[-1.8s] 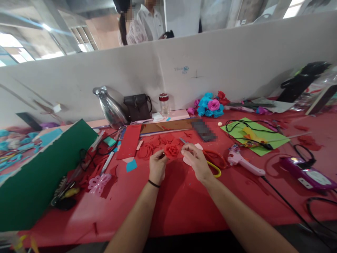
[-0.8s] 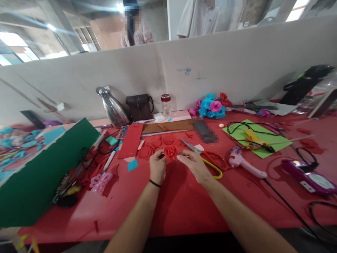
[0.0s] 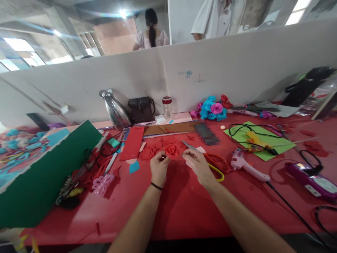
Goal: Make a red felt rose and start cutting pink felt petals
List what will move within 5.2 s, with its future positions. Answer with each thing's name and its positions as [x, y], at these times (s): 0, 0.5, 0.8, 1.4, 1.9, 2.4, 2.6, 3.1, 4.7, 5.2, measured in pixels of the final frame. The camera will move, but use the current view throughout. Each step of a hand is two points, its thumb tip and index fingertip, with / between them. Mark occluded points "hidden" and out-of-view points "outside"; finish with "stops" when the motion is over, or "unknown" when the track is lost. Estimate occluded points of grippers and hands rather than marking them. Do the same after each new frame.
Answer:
red felt rose: [171, 150] [173, 152] [168, 151] [179, 144] [172, 147] [177, 143] [183, 148] [185, 146] [214, 98] [213, 100]
left hand: [171, 157]/[170, 156] [172, 156]/[170, 156] [175, 157]/[171, 157] [185, 152]/[180, 152] [177, 148]/[171, 150] [177, 148]/[176, 147] [179, 151]/[180, 150] [181, 153]/[183, 152] unknown
right hand: [182, 155]/[184, 159] [181, 156]/[184, 162] [179, 158]/[179, 159] [180, 153]/[180, 154] [180, 156]/[180, 159] [184, 152]/[184, 152] [183, 153]/[183, 150] [184, 151]/[184, 151] [213, 101]/[215, 99] [217, 93]/[220, 91]

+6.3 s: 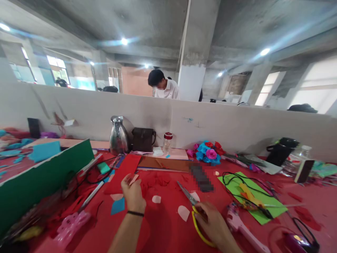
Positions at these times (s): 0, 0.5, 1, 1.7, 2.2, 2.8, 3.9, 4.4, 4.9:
red felt petal: hidden hidden hidden [171, 177] [174, 190] [176, 191] [191, 191] [182, 181] [178, 189]
left hand: [138, 178]/[131, 175] [143, 171]/[142, 158] [154, 173]/[154, 174] [170, 181]/[172, 181] [176, 196]/[172, 187] [173, 194]/[172, 185] [164, 184]/[160, 180] [163, 184]/[161, 177] [171, 198]/[174, 191]
right hand: [197, 212]/[193, 210] [200, 212]/[196, 206] [201, 212]/[199, 204] [202, 214]/[201, 206] [177, 189]/[175, 190] [180, 193]/[178, 195] [194, 189]/[192, 192] [183, 188]/[181, 191] [185, 189]/[185, 191]

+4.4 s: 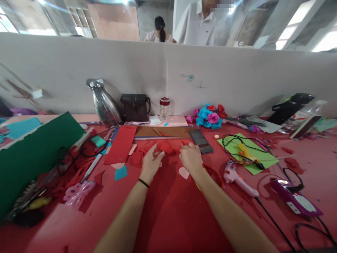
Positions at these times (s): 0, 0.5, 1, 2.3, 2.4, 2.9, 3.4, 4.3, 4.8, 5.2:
thin wooden stick: hidden hidden hidden hidden hidden hidden hidden hidden [144, 149] [168, 156]
red felt petal: [181, 147] [177, 155] [176, 154] hidden hidden hidden hidden hidden hidden hidden
left hand: [161, 152]/[158, 145] [170, 163]/[173, 156] [175, 161]/[176, 157] [107, 168]/[104, 167] [107, 168]/[103, 167] [111, 166]/[107, 166] unknown
right hand: [182, 153]/[180, 156] [184, 154]/[184, 156] [178, 156]/[178, 163] [178, 156]/[179, 158] [178, 156]/[178, 157] [170, 164]/[169, 167] [173, 163]/[171, 165] [173, 163]/[172, 166] [175, 162]/[173, 161] [184, 156]/[182, 158]

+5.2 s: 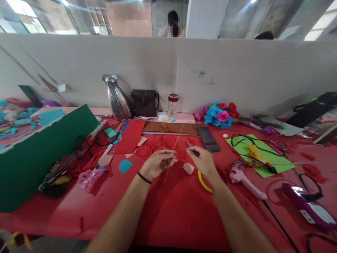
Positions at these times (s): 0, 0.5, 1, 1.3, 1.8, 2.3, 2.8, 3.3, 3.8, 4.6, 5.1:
scissors with yellow and red handles: [202, 170] [202, 164] [196, 173] [186, 173] [182, 174] [183, 174] [180, 174] [180, 175] [184, 174] [204, 168] [198, 165]
thin wooden stick: [174, 150] [173, 152] [170, 150] [174, 154] [176, 155] [175, 157] [175, 155] [176, 156] [162, 152] hidden hidden
large pink felt petal: [189, 168] [189, 168] [189, 168] [189, 168] [189, 168] [189, 168] [189, 168] [189, 168] [189, 168] [188, 173] [130, 151]
large pink felt petal: [203, 157] [203, 157] [203, 157] [203, 157] [203, 157] [203, 157] [203, 157] [203, 157] [203, 157] [190, 170] hidden
left hand: [173, 155]/[174, 152] [172, 155]/[172, 157] [169, 153]/[170, 153] [172, 157]/[173, 156] [173, 159]/[175, 158] [174, 160]/[172, 162] [173, 161]/[171, 163] [173, 162]/[172, 165] [163, 156]/[164, 159] [186, 170]/[186, 173] [128, 148]/[130, 147]
right hand: [189, 152]/[187, 154] [211, 175]/[209, 163] [204, 184]/[201, 169] [196, 180]/[193, 171] [191, 177]/[192, 171] [188, 177]/[189, 178] [186, 175]/[187, 175] [186, 178]/[187, 180] [189, 173]/[192, 179] [209, 174]/[209, 165] [204, 172]/[206, 167]

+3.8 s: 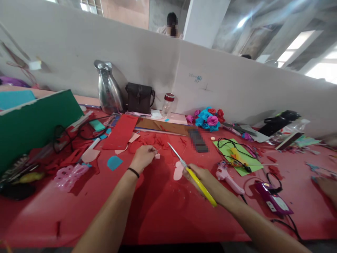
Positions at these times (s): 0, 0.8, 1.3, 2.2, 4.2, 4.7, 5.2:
scissors with yellow and red handles: [188, 169] [198, 166] [193, 163] [197, 162] stops
red felt strip: [121, 132] [121, 132] [121, 132] [121, 132] [121, 132] [122, 129] [117, 125]
large pink felt petal: [178, 174] [181, 171] [123, 147] [98, 148] stops
large pink felt petal: [180, 166] [186, 168] hidden hidden hidden hidden hidden
small pink felt petal: [157, 156] [157, 156] [157, 156] [159, 155] [142, 167] stops
left hand: [156, 154]/[157, 157] [179, 168]/[177, 172] [120, 143]/[122, 143] [159, 155]/[161, 154] [132, 150]/[134, 150] [117, 142]/[116, 143] [106, 136]/[105, 136]
right hand: [184, 170]/[185, 176] [199, 172]/[199, 165] [195, 171]/[196, 167] [179, 156]/[177, 155] [174, 159]/[171, 160] [173, 162]/[170, 162] [173, 162]/[170, 162]

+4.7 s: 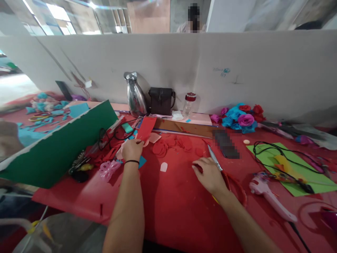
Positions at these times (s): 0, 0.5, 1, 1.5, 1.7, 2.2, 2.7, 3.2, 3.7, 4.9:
red felt strip: [145, 130] [141, 126] [139, 126] [135, 125] stops
bunch of pink felt petals: hidden [153, 137] [153, 137] [153, 137] [153, 137] [153, 137] [180, 151] [182, 161] stops
tiny pink felt petal: hidden hidden hidden hidden hidden hidden hidden [169, 175] [169, 175] [196, 156]
left hand: [142, 142]/[141, 143] [133, 137]/[132, 137] [133, 140]/[136, 136] unknown
right hand: [194, 165]/[192, 165] [195, 165]/[191, 164] [194, 166]/[191, 164] [194, 167]/[190, 164] [194, 167]/[191, 164] [195, 166]/[190, 164] [196, 165]/[193, 162] [197, 164]/[195, 162] [192, 166]/[188, 165] [196, 156]/[200, 162]

